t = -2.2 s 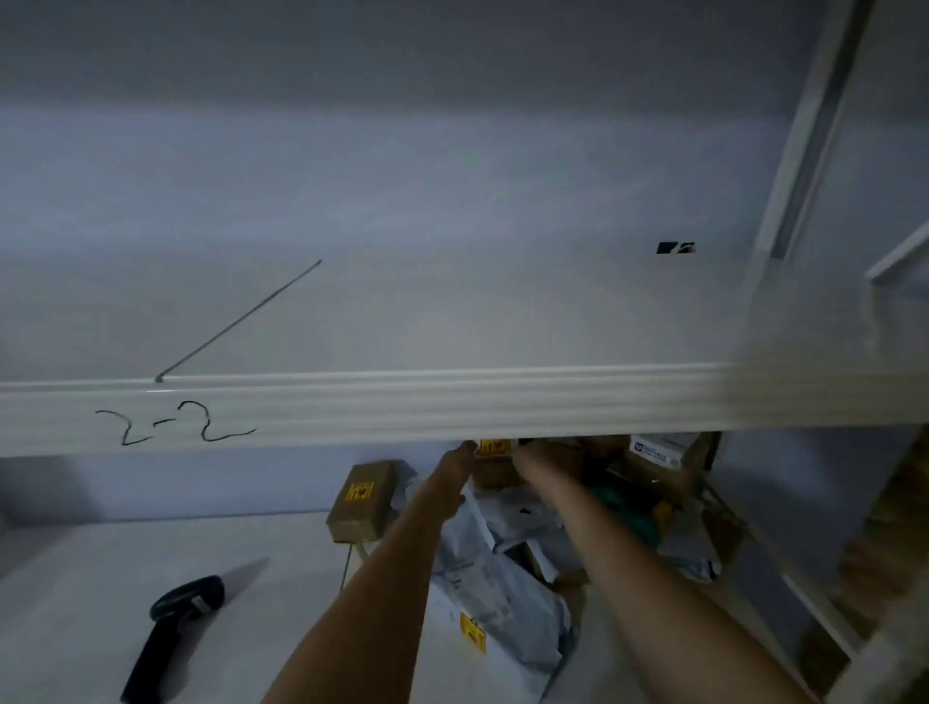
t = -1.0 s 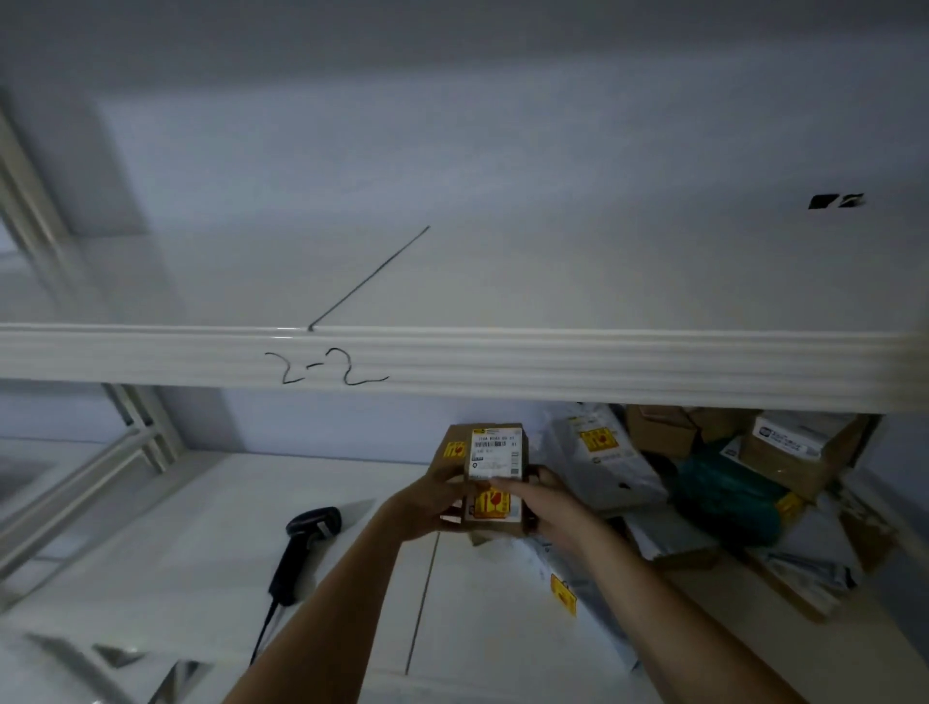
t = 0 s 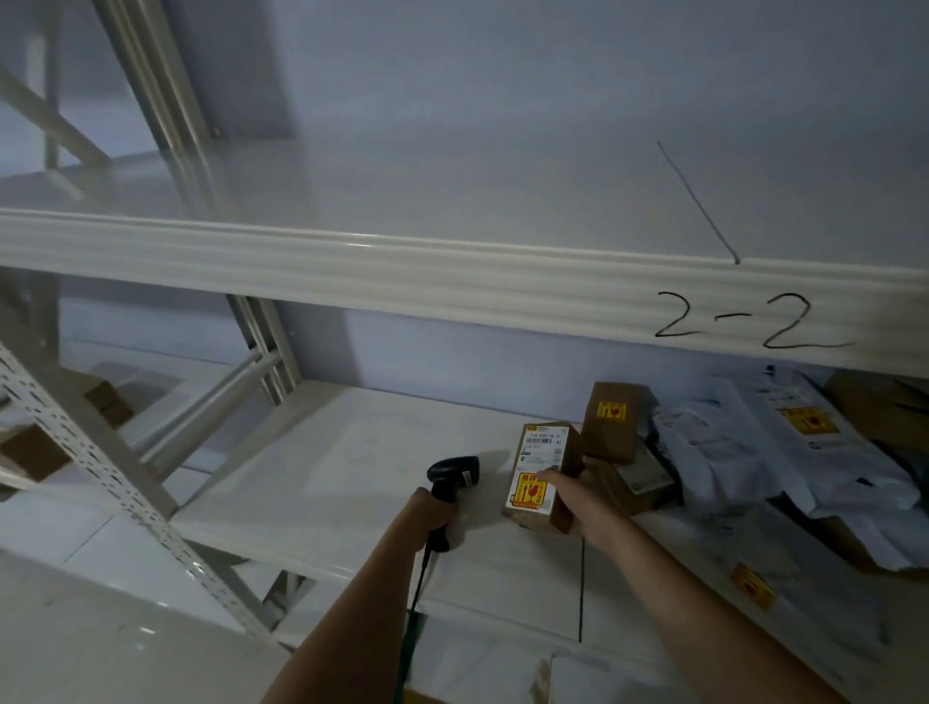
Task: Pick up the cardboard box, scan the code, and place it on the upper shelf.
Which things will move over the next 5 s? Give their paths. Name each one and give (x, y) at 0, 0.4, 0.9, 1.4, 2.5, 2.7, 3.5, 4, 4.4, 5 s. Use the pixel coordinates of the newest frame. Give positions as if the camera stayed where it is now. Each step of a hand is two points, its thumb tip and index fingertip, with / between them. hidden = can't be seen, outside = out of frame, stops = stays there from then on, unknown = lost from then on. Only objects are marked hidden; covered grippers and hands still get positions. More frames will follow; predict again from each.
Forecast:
small cardboard box with white label and yellow sticker: (543, 476) (533, 476) (492, 465) (461, 471) (495, 486) (496, 482) (413, 469) (346, 489) (310, 457) (136, 412)
black corded barcode scanner: (446, 496) (454, 501) (389, 460) (371, 468) (368, 477) (351, 480) (314, 480) (287, 477) (256, 480) (224, 481)
left hand: (455, 503)/(426, 498) (458, 507)/(445, 508) (406, 466)/(406, 467) (395, 467)/(392, 471) (393, 484)/(387, 477) (372, 490)/(371, 481) (326, 488)/(318, 488) (291, 482)/(288, 484) (259, 480)/(262, 470) (143, 416)/(157, 390)
right hand: (533, 473)/(551, 467) (524, 477)/(543, 473) (476, 477)/(503, 458) (437, 483)/(482, 457) (476, 493)/(513, 479) (475, 484)/(514, 479) (417, 463)/(423, 471) (360, 484)/(358, 487) (330, 445)/(347, 438) (158, 392)/(200, 392)

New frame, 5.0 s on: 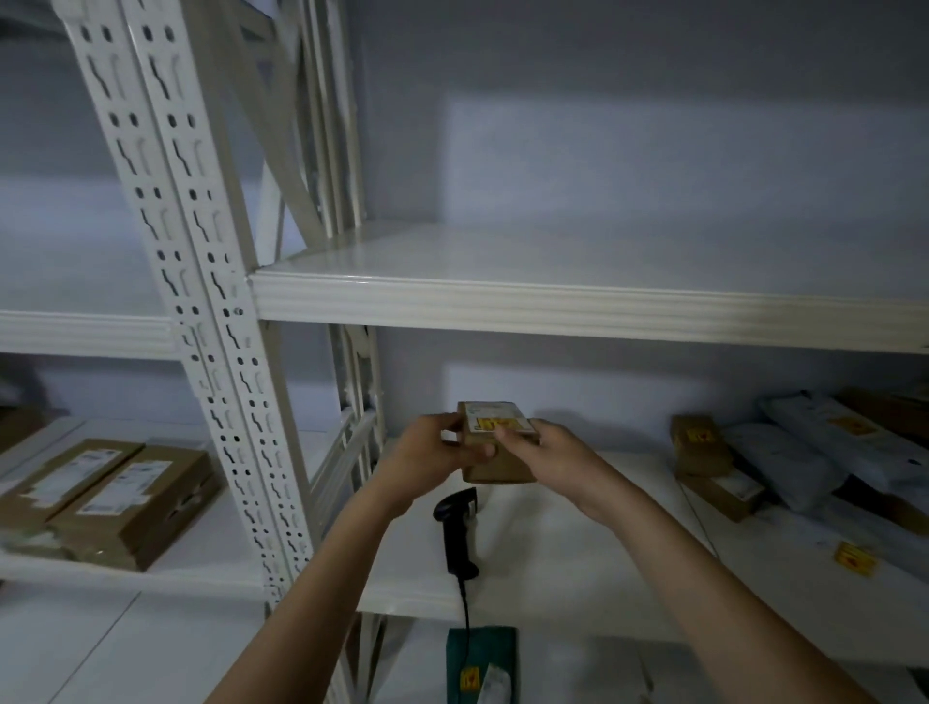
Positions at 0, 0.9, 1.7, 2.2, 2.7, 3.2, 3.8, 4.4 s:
small cardboard box with white label and yellow sticker: (496, 440) (498, 247) (424, 233) (399, 221) (391, 217) (385, 215) (374, 208) (374, 208)
left hand: (495, 444)/(491, 423) (486, 204)/(489, 177) (391, 234)/(406, 214) (366, 220)/(369, 219) (366, 209)/(360, 198) (365, 215)/(360, 200) (397, 197)/(390, 192) (756, 247)/(759, 221)
right hand: (496, 425)/(494, 426) (501, 214)/(517, 185) (439, 223)/(435, 214) (408, 222)/(402, 207) (393, 221)/(386, 197) (383, 226)/(387, 190) (415, 199)/(424, 181) (791, 253)/(772, 210)

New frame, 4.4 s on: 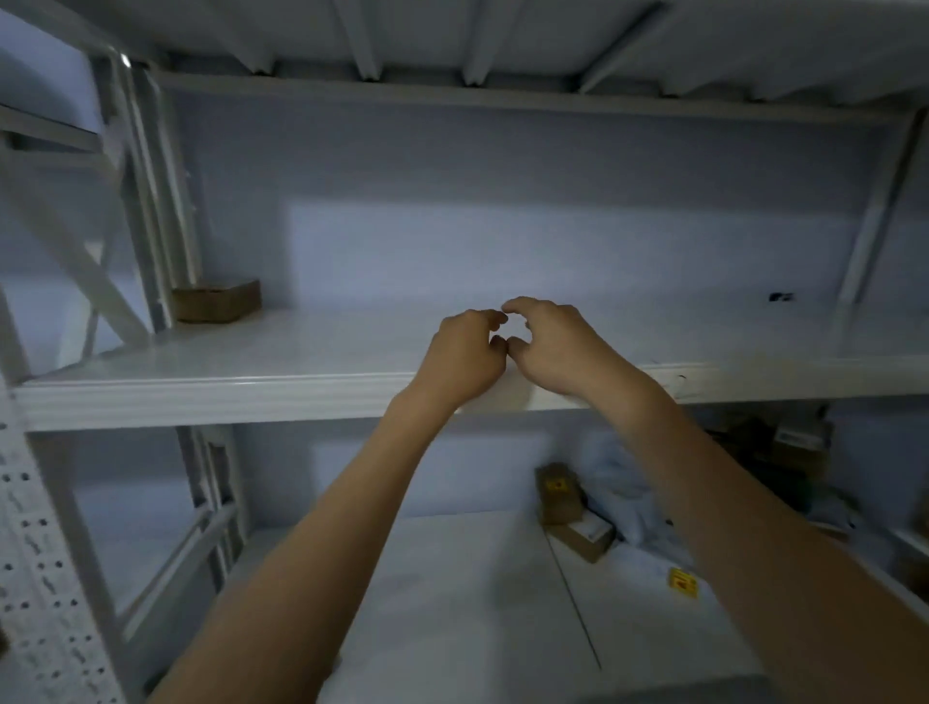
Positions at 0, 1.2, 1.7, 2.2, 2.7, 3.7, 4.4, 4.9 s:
small cardboard box with two yellow stickers: (559, 492) (559, 492) (564, 503) (561, 510) (540, 517) (418, 599) (393, 586) (401, 580)
left hand: (491, 335)/(500, 312) (559, 495)/(554, 504) (571, 485)/(553, 500) (567, 503)/(564, 515) (552, 504)/(554, 515) (397, 604)/(402, 605) (318, 619)/(294, 626) (332, 626)/(311, 639)
right hand: (512, 339)/(504, 304) (612, 493)/(605, 501) (585, 487)/(584, 499) (573, 497)/(581, 500) (554, 504)/(554, 501) (418, 600)/(425, 588) (386, 579)/(392, 580) (394, 575)/(399, 567)

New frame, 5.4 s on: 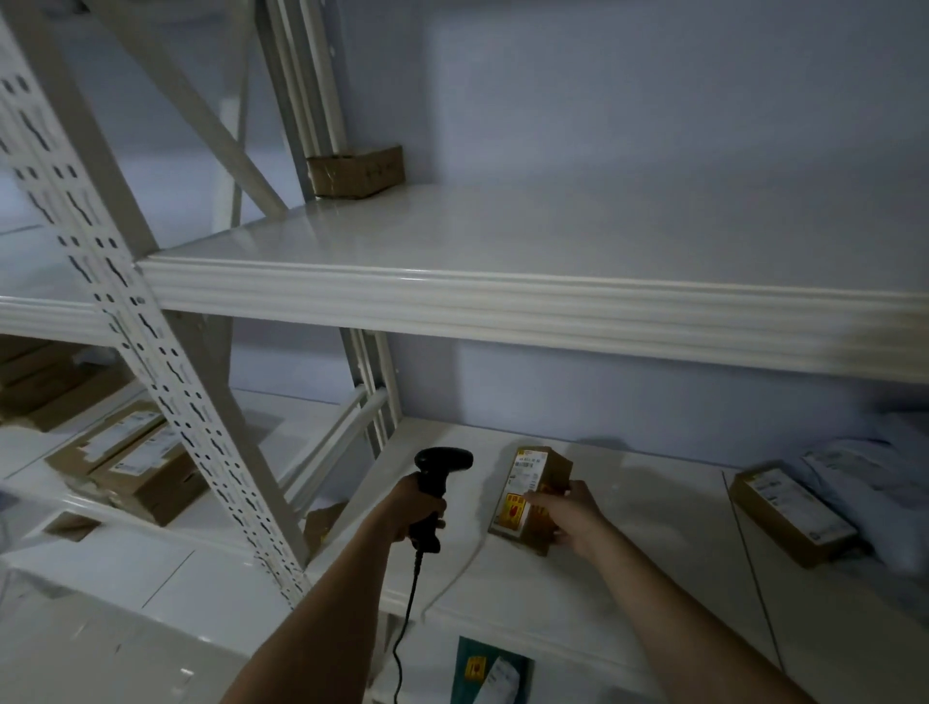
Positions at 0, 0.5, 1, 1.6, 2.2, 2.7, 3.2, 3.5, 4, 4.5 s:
small cardboard box with two yellow stickers: (530, 498) (490, 511) (479, 513) (487, 511) (504, 518) (502, 533) (492, 509) (478, 495) (386, 493) (227, 582)
black corded barcode scanner: (431, 492) (418, 503) (412, 498) (419, 498) (424, 501) (437, 526) (427, 524) (410, 541) stops
left hand: (441, 512)/(442, 492) (427, 526)/(430, 501) (424, 504)/(425, 498) (434, 506)/(434, 502) (437, 516)/(437, 495) (441, 535)/(439, 542) (422, 532)/(417, 535) (443, 486)/(453, 494) (419, 480)/(425, 450) (365, 433)/(385, 400)
right hand: (521, 497)/(542, 486) (489, 515)/(528, 496) (478, 518)/(507, 496) (484, 515)/(514, 494) (502, 519)/(533, 505) (515, 531)/(525, 532) (516, 498)/(524, 503) (513, 473)/(516, 482) (424, 473)/(433, 458) (381, 427)/(424, 400)

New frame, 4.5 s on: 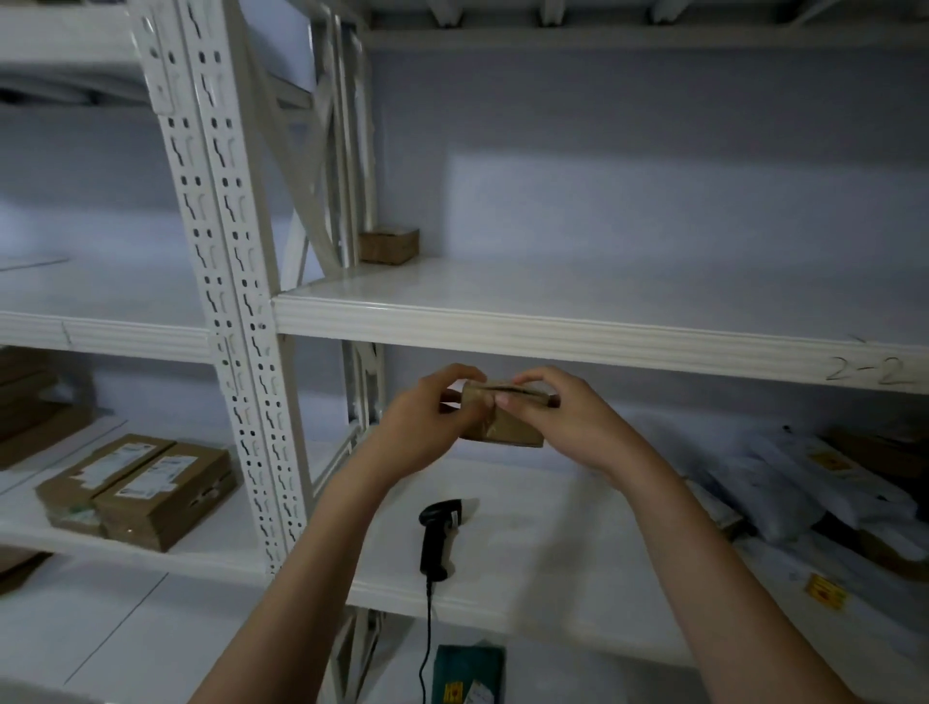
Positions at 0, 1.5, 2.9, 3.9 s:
small cardboard box with two yellow stickers: (504, 412) (453, 273) (439, 257) (411, 246)
left hand: (488, 393)/(489, 379) (395, 257)/(414, 247) (399, 261)/(404, 226) (844, 366)/(854, 345)
right hand: (496, 390)/(507, 382) (432, 259)/(442, 247) (419, 252)/(431, 222) (854, 349)/(836, 357)

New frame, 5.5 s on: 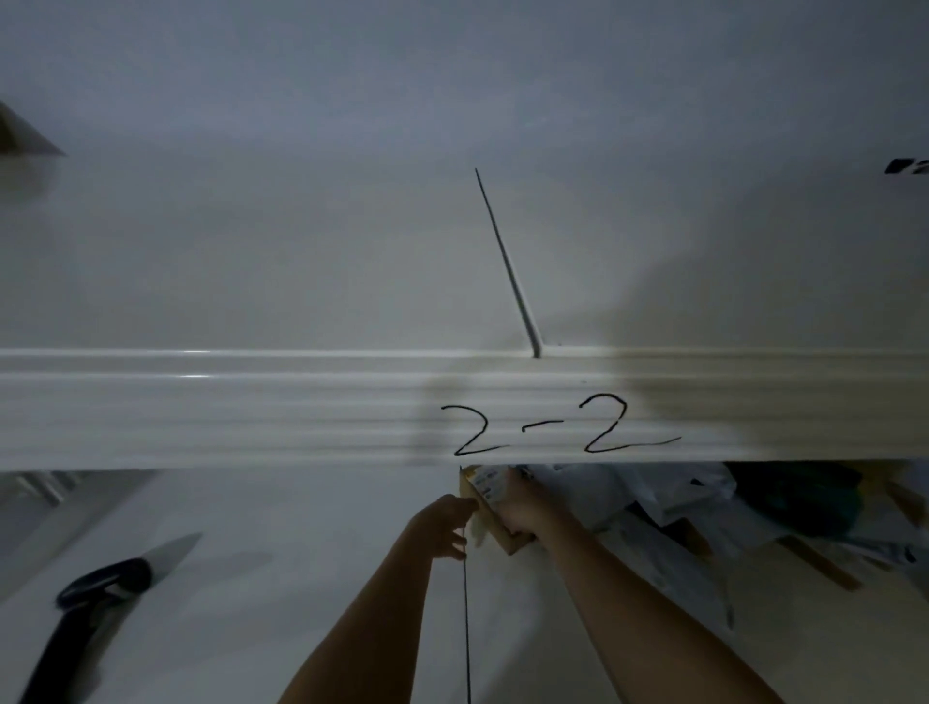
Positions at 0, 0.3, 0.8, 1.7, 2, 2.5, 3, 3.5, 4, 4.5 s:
small cardboard box with white label: (496, 507) (496, 507) (482, 519) (389, 545) (376, 570) (270, 616) (217, 595) (232, 573) (240, 555) (243, 567)
black corded barcode scanner: (83, 615) (83, 615) (83, 615) (83, 615) (83, 615) (83, 615) (76, 632) (59, 624) (67, 594) (71, 603)
left hand: (484, 510)/(472, 512) (470, 512)/(462, 513) (451, 524)/(448, 528) (361, 550)/(372, 547) (288, 602)/(303, 602) (62, 678)/(79, 677) (60, 659)/(58, 658) (60, 638)/(58, 641) (66, 604)/(65, 610) (71, 616)/(67, 622)
right hand: (494, 522)/(477, 526) (492, 501)/(513, 473) (474, 520)/(514, 487) (360, 559)/(375, 540) (344, 586)/(357, 566) (208, 647)/(257, 612) (161, 610)/(224, 588) (176, 609)/(245, 560) (186, 595)/(236, 549) (191, 608)/(239, 565)

